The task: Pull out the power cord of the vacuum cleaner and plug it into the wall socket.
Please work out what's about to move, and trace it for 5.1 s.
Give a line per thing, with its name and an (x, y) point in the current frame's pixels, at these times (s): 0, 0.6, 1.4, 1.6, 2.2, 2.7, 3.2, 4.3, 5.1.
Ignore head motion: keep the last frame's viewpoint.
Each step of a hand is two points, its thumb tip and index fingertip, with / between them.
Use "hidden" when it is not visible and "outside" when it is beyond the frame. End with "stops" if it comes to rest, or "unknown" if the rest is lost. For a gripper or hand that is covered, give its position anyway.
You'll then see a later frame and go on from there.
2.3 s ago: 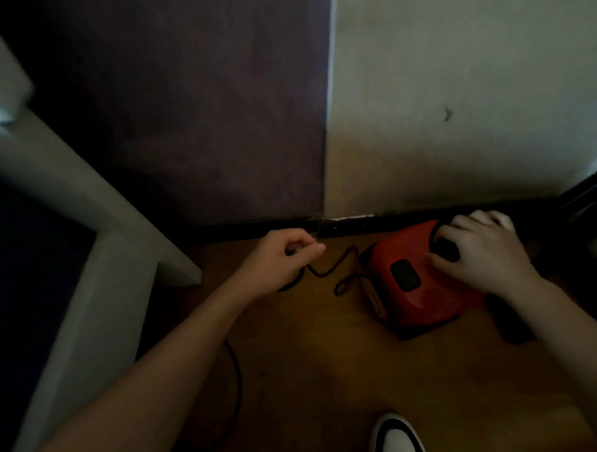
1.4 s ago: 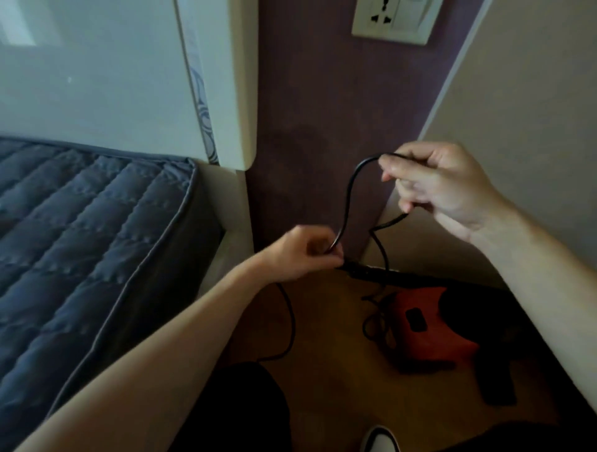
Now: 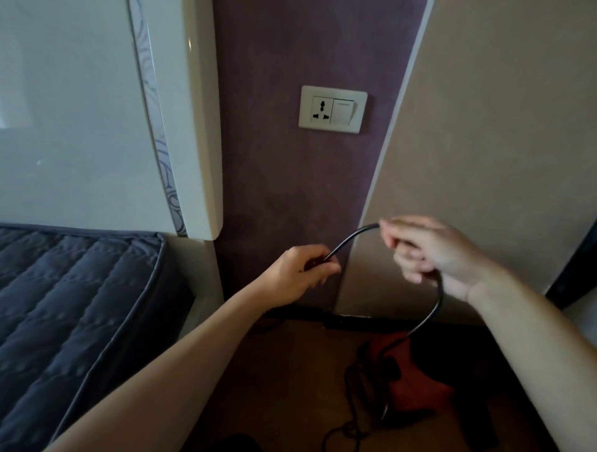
black power cord with plug: (354, 234) (364, 269) (336, 221) (346, 230) (332, 233) (320, 181) (325, 162) (345, 153) (343, 150)
left hand: (334, 265)/(331, 274) (342, 251)/(339, 260) (343, 327)/(370, 305) (330, 266)/(333, 257) (343, 228)/(353, 225) (311, 143)/(304, 84) (294, 138)/(304, 66) (292, 134)/(305, 64) (294, 129)/(304, 63)
right hand: (381, 225)/(391, 244) (406, 260)/(404, 278) (337, 229)/(323, 230) (343, 231)/(330, 234) (331, 205)/(324, 217) (327, 158)/(337, 171) (321, 134)/(327, 143) (316, 122)/(327, 133) (310, 108)/(322, 127)

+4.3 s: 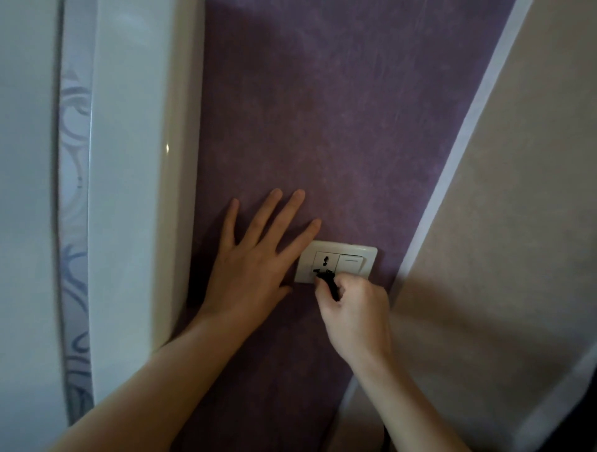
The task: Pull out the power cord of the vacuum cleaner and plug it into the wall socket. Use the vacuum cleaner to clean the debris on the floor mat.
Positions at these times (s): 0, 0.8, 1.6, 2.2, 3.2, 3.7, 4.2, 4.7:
black power cord with plug: (330, 282) (329, 279) outside stops
left hand: (286, 290)/(309, 217) (289, 287)/(308, 216) (294, 294)/(309, 214) (432, 220)/(432, 174) outside outside outside outside
right hand: (318, 280)/(344, 311) (314, 266)/(331, 291) (420, 334)/(427, 346) outside outside outside outside outside

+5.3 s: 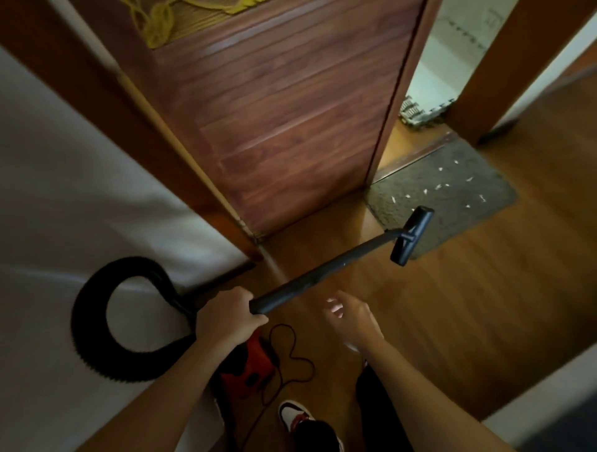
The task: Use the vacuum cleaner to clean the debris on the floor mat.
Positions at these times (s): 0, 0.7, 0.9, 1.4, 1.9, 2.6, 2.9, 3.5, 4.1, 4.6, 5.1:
black vacuum wand with hose and floor nozzle: (312, 277) (402, 252) (398, 252) (383, 287) (383, 297) (384, 305) (375, 310) (364, 315) stops
left hand: (270, 317)/(254, 306) (380, 306)/(378, 310) (387, 308)/(385, 312) (371, 345)/(372, 353) (377, 353)/(375, 361) (377, 375)/(371, 366) (360, 369)/(359, 369) (277, 387)/(257, 380) (280, 387)/(255, 380) (281, 383)/(255, 379) (282, 377)/(257, 369)
right hand: (325, 308)/(325, 301) (368, 273)/(379, 276) (372, 278)/(381, 276) (359, 322)/(367, 317) (363, 332)/(370, 325) (366, 339)/(373, 333) (357, 343)/(366, 334) (344, 356)/(350, 346) (343, 360)/(349, 349) stops

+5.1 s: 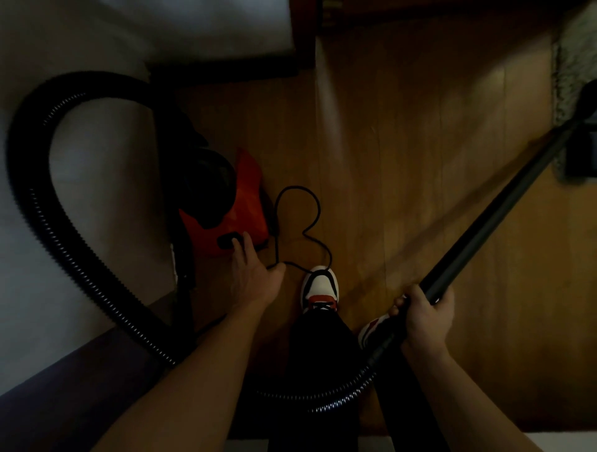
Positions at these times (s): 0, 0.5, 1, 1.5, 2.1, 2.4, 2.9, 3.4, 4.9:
black vacuum wand with hose and floor nozzle: (480, 231) (580, 204) outside outside outside outside outside outside outside
left hand: (283, 263)/(245, 232) (515, 322)/(478, 293) outside outside outside outside/(574, 367) outside outside (508, 325)/(505, 301)
right hand: (408, 287)/(423, 278) (464, 260)/(477, 255) (577, 232)/(596, 221) outside outside (541, 268)/(576, 249) (544, 236)/(575, 214) (595, 209)/outside (494, 221)/(513, 211)

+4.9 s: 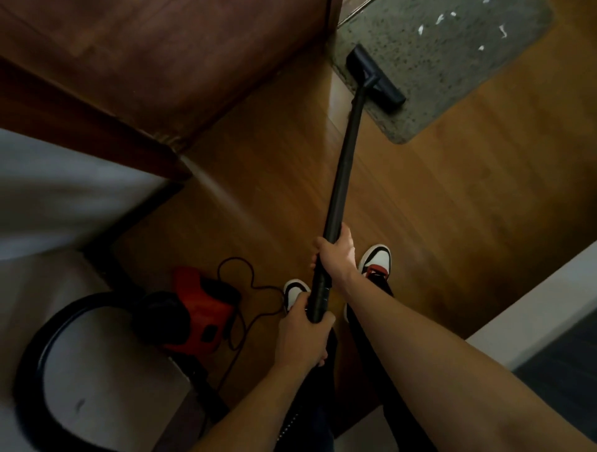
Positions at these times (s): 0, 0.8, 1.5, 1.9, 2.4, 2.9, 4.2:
black vacuum wand with hose and floor nozzle: (340, 191) (396, 138) (424, 92) (407, 122) (381, 151) (425, 105) (434, 85)
left hand: (331, 312)/(328, 298) (396, 247)/(397, 244) (430, 201)/(430, 197) (399, 237)/(401, 233) (370, 274)/(373, 266) (421, 219)/(419, 217) (428, 190)/(426, 189)
right hand: (318, 243)/(331, 225) (372, 186)/(383, 172) (398, 145)/(409, 133) (378, 176)/(396, 161) (352, 207)/(369, 192) (394, 163)/(405, 152) (403, 143)/(415, 134)

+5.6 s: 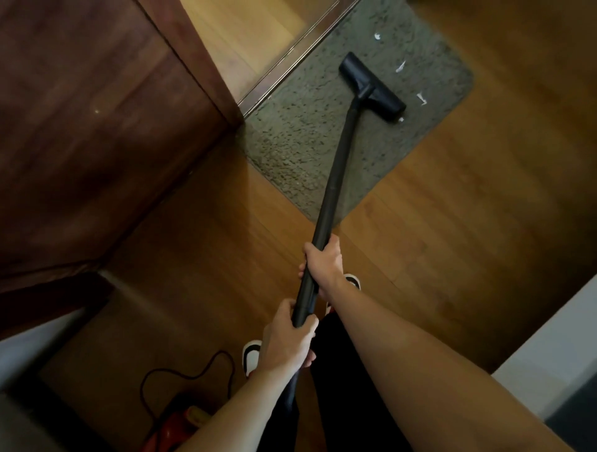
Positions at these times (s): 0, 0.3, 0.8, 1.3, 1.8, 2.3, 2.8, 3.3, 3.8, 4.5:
black vacuum wand with hose and floor nozzle: (331, 196) (345, 180) (336, 216) (305, 270) (349, 238) (381, 203) (370, 220) (324, 269) (307, 251) (333, 169)
left hand: (314, 313)/(309, 311) (333, 283)/(328, 295) (320, 321)/(315, 333) (273, 379)/(270, 386) (320, 335)/(312, 349) (358, 298)/(352, 308) (349, 318)/(342, 329) (298, 371)/(292, 381) (298, 351)/(295, 364) (340, 259)/(338, 269)
right hand: (307, 246)/(318, 237) (319, 233)/(329, 226) (310, 266)/(321, 259) (273, 317)/(285, 307) (317, 276)/(327, 272) (348, 244)/(359, 236) (336, 261)/(349, 254) (293, 309)/(305, 302) (286, 290)/(298, 282) (317, 212)/(328, 207)

